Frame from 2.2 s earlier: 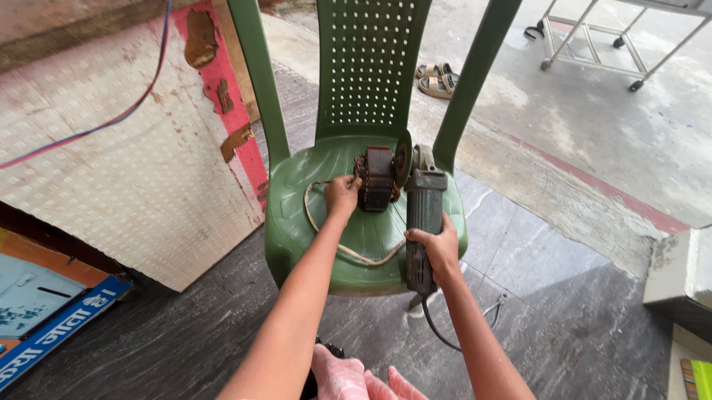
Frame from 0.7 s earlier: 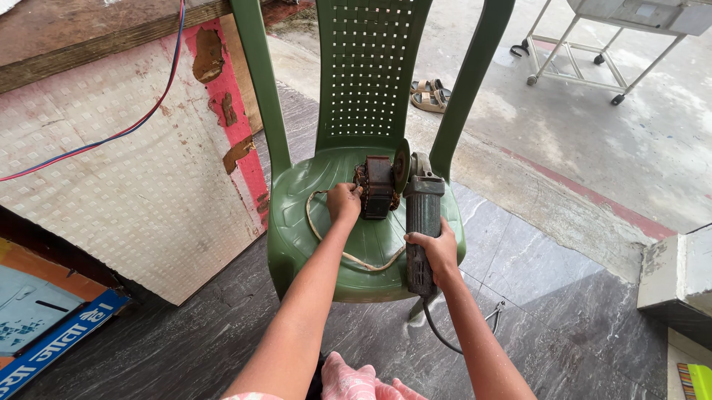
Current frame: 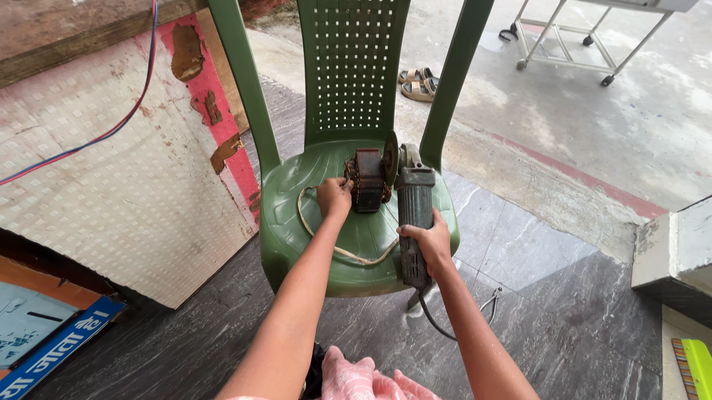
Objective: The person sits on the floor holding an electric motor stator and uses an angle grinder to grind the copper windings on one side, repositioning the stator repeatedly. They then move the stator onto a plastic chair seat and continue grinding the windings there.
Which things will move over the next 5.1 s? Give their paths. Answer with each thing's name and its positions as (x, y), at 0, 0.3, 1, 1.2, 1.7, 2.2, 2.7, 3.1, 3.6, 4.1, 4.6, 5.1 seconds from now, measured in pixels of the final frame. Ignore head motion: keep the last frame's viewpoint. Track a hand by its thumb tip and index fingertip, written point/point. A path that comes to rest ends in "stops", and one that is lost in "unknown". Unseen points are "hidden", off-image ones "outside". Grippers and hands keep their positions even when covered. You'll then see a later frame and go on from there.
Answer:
black angle grinder with green disc: (414, 212) (414, 213) (414, 210) (413, 211) (413, 211) (415, 210) (415, 210) (416, 210) (416, 210) (416, 210) (416, 211) (470, 209)
right hand: (402, 230)/(417, 208) (403, 231)/(418, 209) (402, 229)/(418, 208) (402, 228)/(417, 208) (402, 227)/(415, 209) (403, 229)/(419, 209) (404, 229)/(422, 208) (404, 228)/(422, 208) (404, 229)/(420, 209) (403, 229)/(422, 208) (404, 232)/(419, 210) (457, 236)/(453, 222)

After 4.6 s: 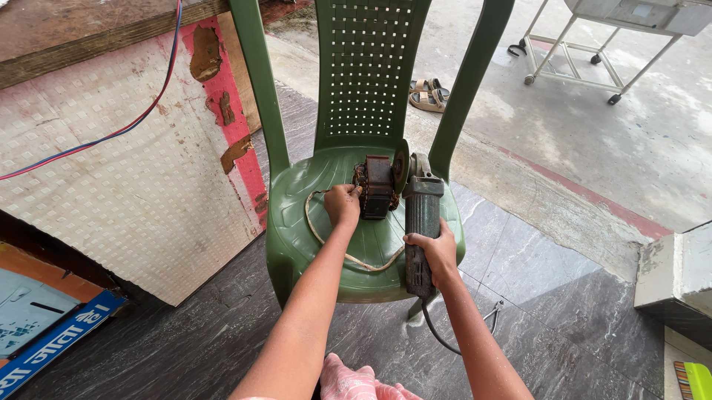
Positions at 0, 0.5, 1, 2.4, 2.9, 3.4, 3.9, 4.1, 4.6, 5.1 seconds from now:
black angle grinder with green disc: (422, 220) (476, 220) (459, 212) (464, 218) (437, 229) (417, 231) (419, 238) (420, 242) (418, 238) (413, 230)
left hand: (360, 186)/(354, 187) (369, 187)/(360, 181) (427, 288)/(429, 257) (425, 300)/(431, 258) (405, 264)/(393, 228) (410, 289)/(386, 238) (407, 295)/(386, 245) (408, 298)/(388, 248) (406, 295)/(385, 247) (406, 281)/(382, 235)
right hand: (409, 240)/(425, 219) (461, 246)/(458, 233) (461, 216)/(440, 204) (467, 237)/(438, 227) (434, 247)/(411, 237) (413, 248)/(396, 245) (415, 255)/(395, 252) (416, 257)/(396, 252) (414, 256)/(394, 253) (412, 241)/(392, 240)

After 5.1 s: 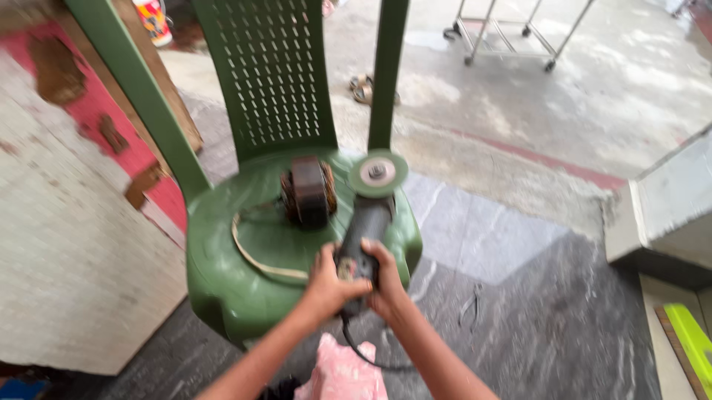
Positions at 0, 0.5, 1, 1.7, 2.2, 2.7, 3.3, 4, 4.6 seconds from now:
black angle grinder with green disc: (366, 230) (368, 211) (371, 202) (383, 208) (391, 214) (383, 211) (393, 215) (362, 213) (373, 233)
left hand: (369, 287)/(335, 241) (363, 260)/(340, 219) (365, 245)/(346, 210) (366, 255)/(356, 212) (371, 260)/(363, 217) (370, 262)/(357, 215) (290, 170)/(298, 179) (249, 234)/(230, 203) (193, 265)/(196, 276)
right hand: (365, 242)/(345, 245) (365, 216)/(345, 222) (368, 205)/(348, 212) (383, 214)/(358, 215) (389, 220)/(366, 220) (385, 216)/(360, 218) (399, 231)/(369, 217) (373, 225)/(336, 228) (383, 244)/(349, 228)

